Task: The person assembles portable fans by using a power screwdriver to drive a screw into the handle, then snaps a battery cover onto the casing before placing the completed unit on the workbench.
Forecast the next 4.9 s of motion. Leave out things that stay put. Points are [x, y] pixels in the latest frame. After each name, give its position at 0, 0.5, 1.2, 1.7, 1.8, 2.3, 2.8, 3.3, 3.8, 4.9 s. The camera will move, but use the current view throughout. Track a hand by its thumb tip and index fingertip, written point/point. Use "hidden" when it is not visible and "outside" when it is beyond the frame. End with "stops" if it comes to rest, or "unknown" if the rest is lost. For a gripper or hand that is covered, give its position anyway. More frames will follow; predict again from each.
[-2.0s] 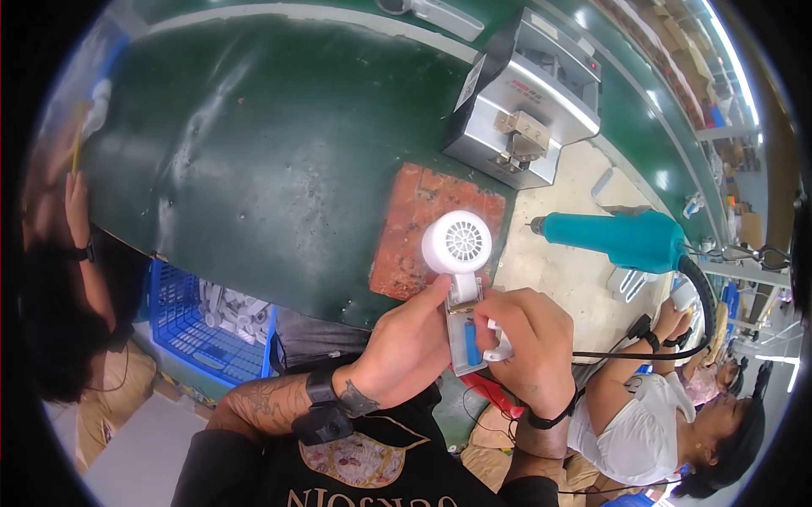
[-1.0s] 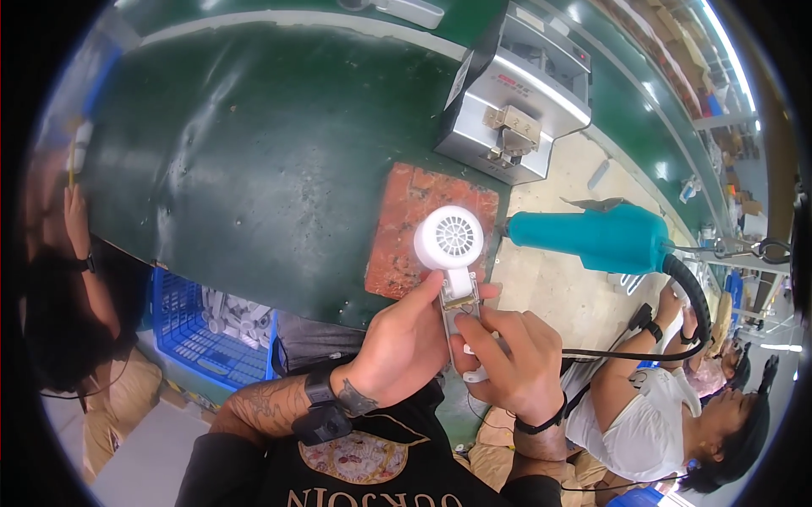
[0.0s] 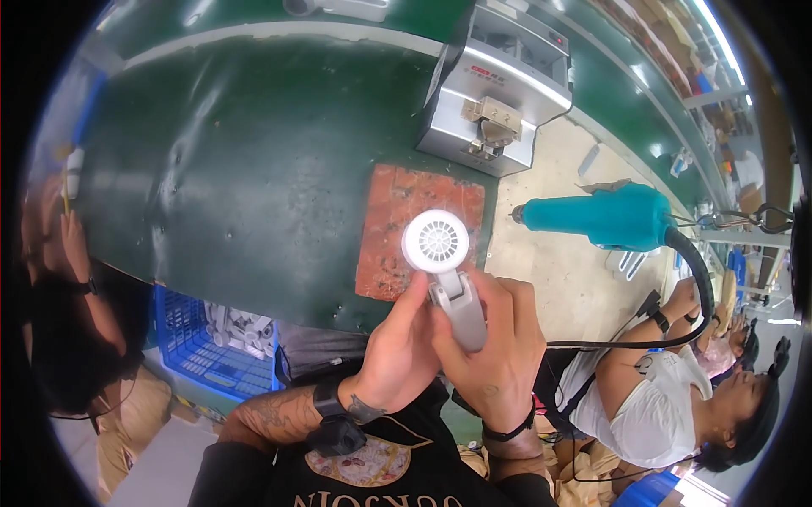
white handheld fan: [447, 276] [421, 276] [381, 239] [430, 240] [430, 244] [445, 248] [479, 248] [471, 246] [468, 245] [465, 220]
white battery cover: [462, 313] [447, 323] hidden hidden hidden hidden hidden hidden hidden hidden
teal power screwdriver: [599, 215] [599, 215] [599, 215] [595, 221] [601, 244] [641, 316] [680, 268] [630, 236] [637, 243] [604, 90]
left hand: [416, 274]/[467, 267] [437, 299]/[452, 263] [368, 245]/[394, 204] [428, 262]/[432, 225] [424, 266]/[434, 224] [437, 267]/[456, 226] [461, 263]/[475, 231] [465, 262]/[464, 234] [467, 258]/[472, 225] [462, 243]/[477, 203]
right hand: [448, 315]/[479, 270] [431, 337]/[468, 281] [422, 328]/[429, 321] [547, 227]/[580, 191] [560, 243]/[587, 204] [639, 334]/[609, 269] [685, 322]/[612, 233] [637, 280]/[571, 199] [623, 281]/[561, 185] [574, 72]/[536, 78]

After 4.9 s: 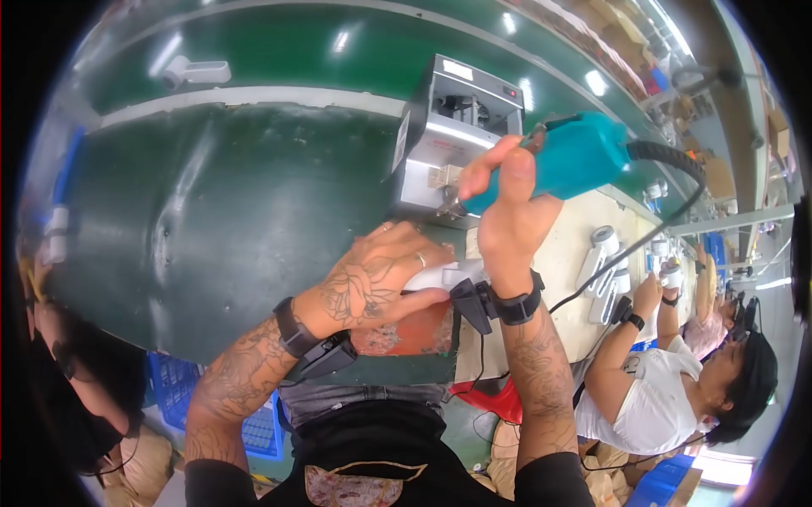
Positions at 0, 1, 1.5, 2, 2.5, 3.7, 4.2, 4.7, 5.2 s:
white handheld fan: [438, 276] [441, 280] [444, 278] [448, 276] [440, 279] [439, 279] [280, 163] [196, 192] [203, 194]
teal power screwdriver: [548, 165] [558, 235] [570, 174] [585, 253] [570, 279] [577, 369] [525, 357] [546, 373] [566, 385]
left hand: [438, 296]/[447, 259] [436, 294]/[448, 254] [432, 290]/[445, 258] [429, 282]/[448, 256] [427, 288]/[446, 259] [416, 295]/[429, 271] [255, 197]/[250, 158] [188, 218]/[174, 190] [561, 280]/[551, 249]
right hand: [521, 147]/[489, 148] [532, 230]/[503, 228] [548, 147]/[510, 141] [582, 237]/[526, 205] [561, 286]/[513, 242] [551, 388]/[526, 345] [482, 370]/[488, 333] [509, 397]/[496, 345] [538, 411]/[524, 357]

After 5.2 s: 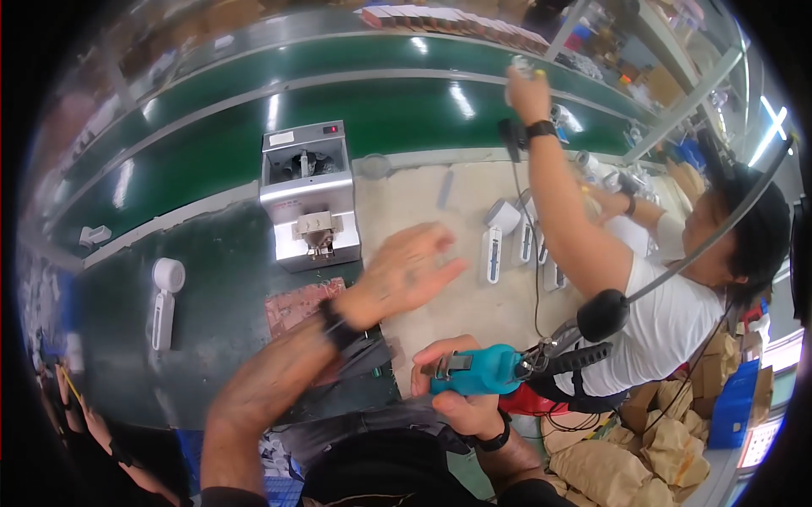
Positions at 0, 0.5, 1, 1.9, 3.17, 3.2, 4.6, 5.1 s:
teal power screwdriver: [473, 371] [498, 367] [445, 275] [346, 196] [365, 258] [364, 257] [366, 284] [371, 294]
white handheld fan: [496, 240] [451, 250] [327, 320] [315, 317] [310, 317] [310, 317] [298, 318] [298, 316]
left hand: [461, 268]/[444, 243] [449, 265]/[441, 250] [339, 325]/[338, 304] [345, 334]/[339, 295] [346, 336]/[338, 298] [346, 336]/[338, 298] [335, 324]/[339, 299] [337, 328]/[341, 301]
right hand: [434, 405]/[421, 355] [465, 395]/[457, 348] [439, 287]/[401, 255] [305, 198]/[310, 189] [330, 271]/[339, 255] [330, 270]/[339, 258] [338, 295]/[346, 260] [339, 309]/[353, 288]

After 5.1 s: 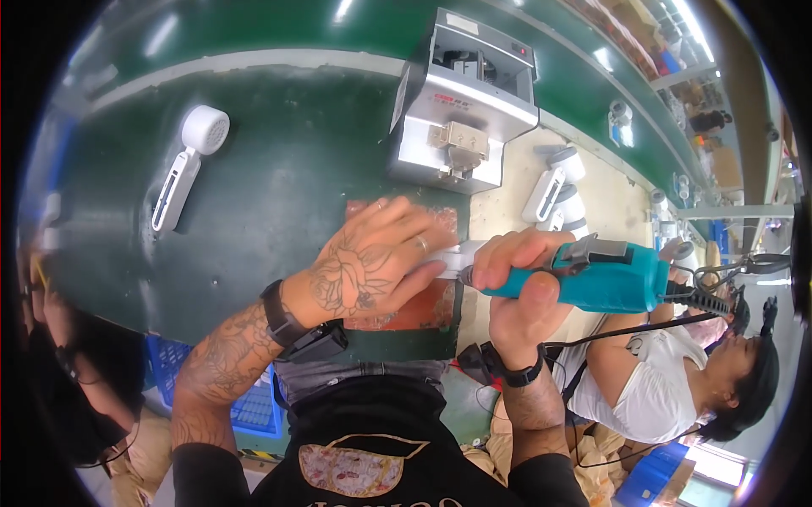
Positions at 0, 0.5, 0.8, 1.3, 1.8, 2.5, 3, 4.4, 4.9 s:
teal power screwdriver: [574, 276] [569, 272] [606, 383] [607, 375] [602, 394] [589, 345] [589, 337] [598, 285] [603, 286]
white handheld fan: [450, 259] [441, 266] [393, 281] [124, 147] stops
white handheld fan: [552, 184] [552, 184] [552, 184] [552, 184] [553, 173] [483, 260] [464, 264] [454, 280] [454, 271]
left hand: [434, 268]/[453, 240] [432, 272]/[448, 242] [362, 294]/[371, 269] [378, 211]/[380, 168] [550, 195]/[550, 164] [462, 269]/[489, 240] [453, 277]/[463, 248] [451, 289]/[457, 259] [450, 281]/[455, 254]
right hand: [551, 285]/[522, 246] [524, 281]/[512, 246] [628, 411]/[594, 352] [597, 403]/[567, 343] [584, 422]/[563, 361] [563, 364]/[541, 309] [569, 364]/[541, 297] [593, 308]/[550, 225] [585, 315]/[545, 220]

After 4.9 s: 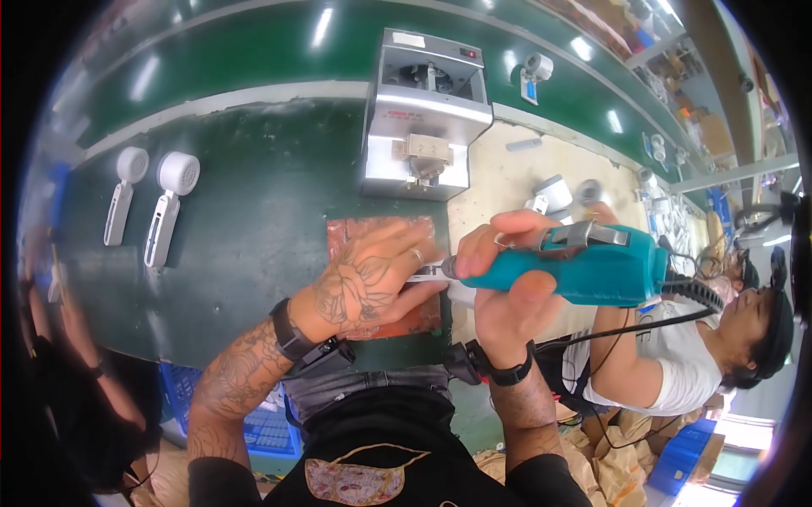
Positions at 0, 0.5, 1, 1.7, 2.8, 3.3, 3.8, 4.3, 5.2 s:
teal power screwdriver: [565, 266] [569, 147] [493, 93] [520, 185] [545, 157] [500, 120] [525, 246] [530, 236] [652, 371]
white handheld fan: [434, 275] [432, 269] [419, 253] [425, 253] [428, 254] [423, 255] [428, 256] [428, 255] [187, 199]
left hand: [433, 285]/[433, 259] [430, 281]/[434, 249] [425, 271]/[436, 230] [426, 272]/[432, 231] [422, 270]/[431, 233] [415, 269]/[429, 233] [414, 265]/[427, 235] [413, 265]/[426, 235] [406, 248]/[410, 205]
right hand: [543, 296]/[501, 212] [539, 136]/[502, 113] [466, 83]/[443, 92] [514, 193]/[479, 162] [514, 140]/[484, 128] [467, 122]/[451, 123] [523, 256]/[489, 207] [498, 252]/[482, 232] [625, 396]/[579, 347]

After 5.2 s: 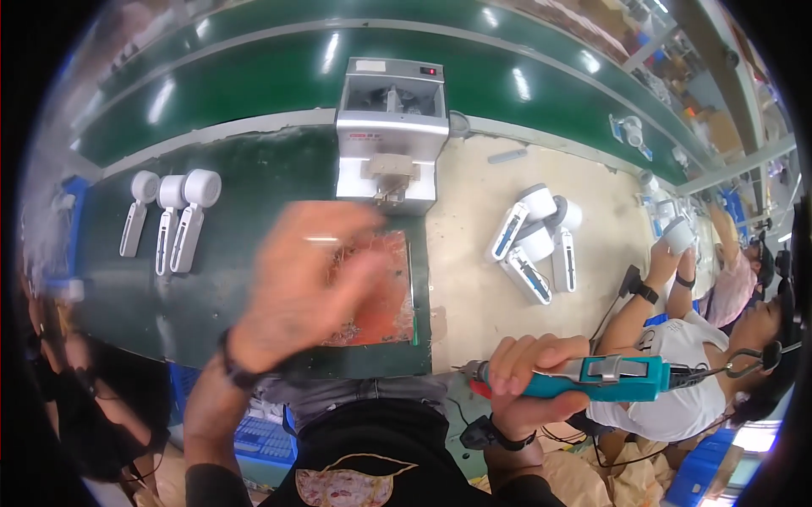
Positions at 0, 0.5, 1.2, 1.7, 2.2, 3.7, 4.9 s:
teal power screwdriver: [577, 378] [596, 399] [527, 298] [439, 219] stops
white handheld fan: [518, 221] [515, 205] [377, 298] [391, 315] [391, 328] [392, 325] [390, 320]
white battery cover: hidden hidden [372, 329] [406, 350] [409, 361] [451, 350] [408, 350]
left hand: [366, 258]/[366, 218] [504, 223]/[500, 200] [360, 338]/[365, 301] [365, 327]/[399, 312] [368, 329]/[413, 314] [410, 353]/[420, 317] [368, 327]/[412, 308]
right hand: [593, 408]/[543, 355] [538, 423]/[524, 363] [497, 294]/[525, 253] [401, 365]/[414, 309] [401, 376]/[426, 321] [431, 372]/[457, 322] [402, 360]/[411, 318]

